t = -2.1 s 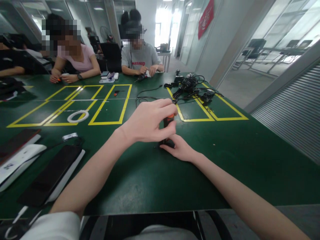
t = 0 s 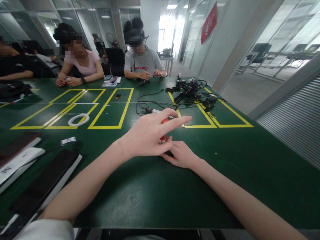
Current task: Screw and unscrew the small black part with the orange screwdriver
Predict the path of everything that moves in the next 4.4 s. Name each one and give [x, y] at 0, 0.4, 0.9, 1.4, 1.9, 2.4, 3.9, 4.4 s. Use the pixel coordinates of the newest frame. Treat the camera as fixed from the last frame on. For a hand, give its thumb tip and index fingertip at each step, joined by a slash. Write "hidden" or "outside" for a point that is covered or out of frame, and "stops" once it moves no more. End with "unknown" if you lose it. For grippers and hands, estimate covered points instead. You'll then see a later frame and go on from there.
orange and black screwdriver: [164, 132] [163, 130] [164, 129] [162, 133] [164, 135] [166, 136] [162, 128] [161, 124]
left hand: [170, 135]/[188, 119] [166, 136]/[191, 122] [168, 132]/[189, 117] [166, 132]/[190, 118] [169, 133]/[195, 117] [170, 135]/[193, 119] [165, 126]/[189, 111] [173, 125]/[186, 121]
right hand: [159, 153]/[159, 148] [158, 153]/[156, 145] [159, 153]/[156, 145] [160, 153]/[158, 146] [161, 152]/[160, 149] [163, 152]/[161, 149] [162, 150]/[157, 141] [162, 151]/[156, 139]

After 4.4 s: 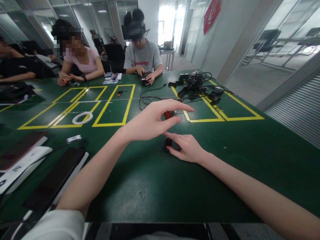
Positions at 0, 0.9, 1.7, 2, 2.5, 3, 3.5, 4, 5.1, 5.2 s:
orange and black screwdriver: [169, 118] [163, 120] [167, 122] [162, 122] [168, 122] [168, 120] [170, 122] [170, 120] [168, 122] [168, 122]
left hand: [181, 118]/[194, 114] [176, 114]/[164, 110] [180, 121]/[171, 112] [185, 115]/[174, 120] [178, 113]/[177, 112] [176, 107]/[177, 109] [179, 111]/[181, 106] [178, 106]/[176, 109] [183, 116]/[182, 110] [184, 114]/[180, 117]

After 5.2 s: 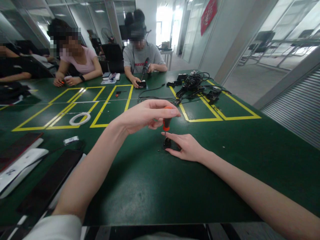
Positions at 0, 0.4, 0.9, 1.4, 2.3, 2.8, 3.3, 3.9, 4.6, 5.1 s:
left hand: [182, 113]/[179, 117] [179, 111]/[182, 104] [178, 106]/[179, 110] [184, 114]/[165, 114] [169, 121]/[184, 114] [170, 120]/[187, 112] [171, 123]/[193, 109] [170, 123]/[193, 108] [170, 126]/[191, 110] [174, 129]/[184, 117]
right hand: [166, 148]/[161, 135] [167, 148]/[160, 135] [167, 146]/[163, 130] [167, 147]/[165, 136] [167, 147]/[165, 140] [167, 147]/[164, 135] stops

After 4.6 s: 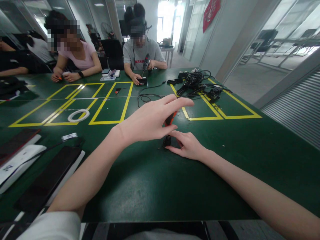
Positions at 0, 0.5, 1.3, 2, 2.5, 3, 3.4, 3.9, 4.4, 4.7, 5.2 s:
left hand: [171, 124]/[192, 108] [174, 127]/[185, 115] [171, 122]/[178, 109] [173, 124]/[176, 116] [183, 110]/[180, 118] [173, 104]/[178, 111] [171, 100]/[177, 111] [177, 97]/[178, 109] [181, 104]/[180, 109] [181, 110]/[180, 108] [183, 110]/[180, 110]

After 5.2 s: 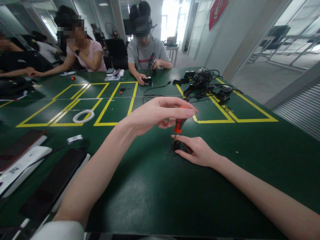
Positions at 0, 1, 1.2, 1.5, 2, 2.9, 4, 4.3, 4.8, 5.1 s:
left hand: [198, 115]/[193, 114] [195, 113]/[193, 112] [196, 115]/[185, 118] [188, 124]/[191, 117] [183, 125]/[207, 115] [181, 126]/[213, 111] [181, 126]/[214, 110] [182, 128]/[213, 111] stops

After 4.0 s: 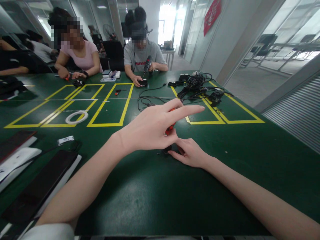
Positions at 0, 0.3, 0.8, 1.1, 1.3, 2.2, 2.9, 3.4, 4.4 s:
orange and black screwdriver: [170, 129] [171, 128] [171, 128] [171, 128] [170, 128] [172, 123] [168, 118] [171, 123] [170, 123]
left hand: [171, 127]/[201, 111] [172, 129]/[201, 113] [172, 128]/[200, 113] [172, 128]/[199, 113] [173, 126]/[202, 110] [186, 102]/[184, 126] [177, 99]/[175, 111] [178, 112]/[180, 112] [179, 114]/[178, 113]

